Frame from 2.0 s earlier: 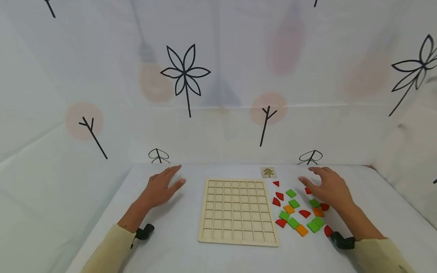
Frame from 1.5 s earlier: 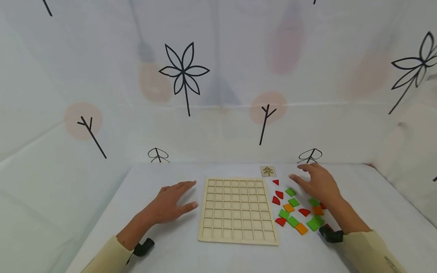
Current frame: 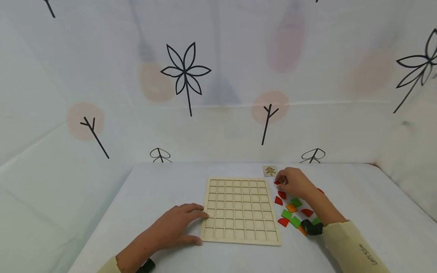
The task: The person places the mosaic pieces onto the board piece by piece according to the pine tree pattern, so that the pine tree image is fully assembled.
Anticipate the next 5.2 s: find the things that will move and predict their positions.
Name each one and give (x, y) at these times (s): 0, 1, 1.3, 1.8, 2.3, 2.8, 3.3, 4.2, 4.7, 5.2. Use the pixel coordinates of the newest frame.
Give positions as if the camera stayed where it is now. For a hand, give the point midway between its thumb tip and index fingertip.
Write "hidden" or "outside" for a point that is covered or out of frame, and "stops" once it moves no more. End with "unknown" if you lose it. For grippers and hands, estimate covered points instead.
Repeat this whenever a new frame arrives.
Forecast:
small red triangle piece: (277, 183) (279, 186) (279, 186) (276, 184) (270, 184) (261, 183) (249, 180) (236, 182) stops
right hand: (282, 186) (283, 188) (283, 189) (281, 188) (276, 188) (267, 186) (254, 182) (239, 184) stops

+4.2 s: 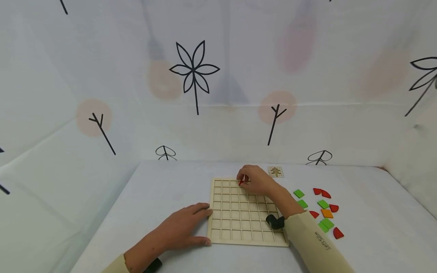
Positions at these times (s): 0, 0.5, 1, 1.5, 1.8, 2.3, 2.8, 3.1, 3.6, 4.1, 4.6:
right hand: (245, 184) (246, 184) (246, 184) (259, 177) (271, 179) (284, 186) (293, 194) (292, 197) (292, 197) (292, 197) (289, 193)

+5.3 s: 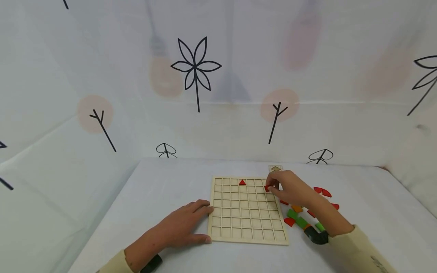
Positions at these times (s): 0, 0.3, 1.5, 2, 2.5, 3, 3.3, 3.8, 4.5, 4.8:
red quarter-circle piece: (268, 188) (261, 186) (251, 188) stops
right hand: (275, 190) (269, 187) (258, 188) (263, 186) (279, 193) (287, 200) (288, 202) stops

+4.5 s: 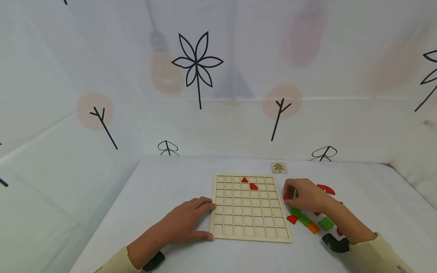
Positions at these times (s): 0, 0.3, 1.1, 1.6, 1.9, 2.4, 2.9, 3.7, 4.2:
red quarter-circle piece: (287, 198) (286, 198) (280, 193) (271, 185) (266, 184) (254, 182) (244, 183) (236, 186) (237, 187)
right hand: (291, 202) (291, 203) (286, 196) (279, 188) (272, 186) (260, 184) (251, 182) (243, 183) (244, 184)

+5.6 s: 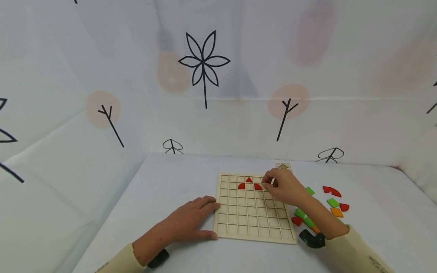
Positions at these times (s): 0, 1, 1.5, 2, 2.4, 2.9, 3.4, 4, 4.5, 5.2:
green square piece: (310, 191) (310, 191) (310, 191) (312, 192) (314, 194) (313, 192) (303, 188) (282, 184) (270, 183) (252, 183)
right hand: (270, 186) (307, 191) (315, 194) (317, 195) (317, 196) (317, 195) (305, 191) (284, 187) (272, 185) (257, 185)

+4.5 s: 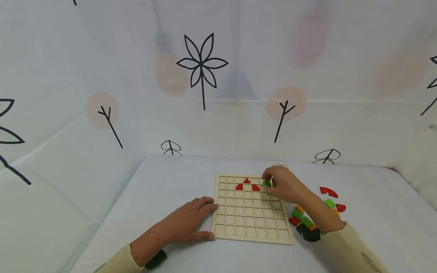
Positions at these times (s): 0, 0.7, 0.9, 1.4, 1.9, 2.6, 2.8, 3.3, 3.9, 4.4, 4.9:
green square piece: (267, 184) (250, 184) (249, 185) stops
right hand: (270, 185) (254, 186) (253, 187) (251, 188) (251, 189) (258, 187) (263, 188) (283, 197) (295, 218) (298, 226) (300, 230)

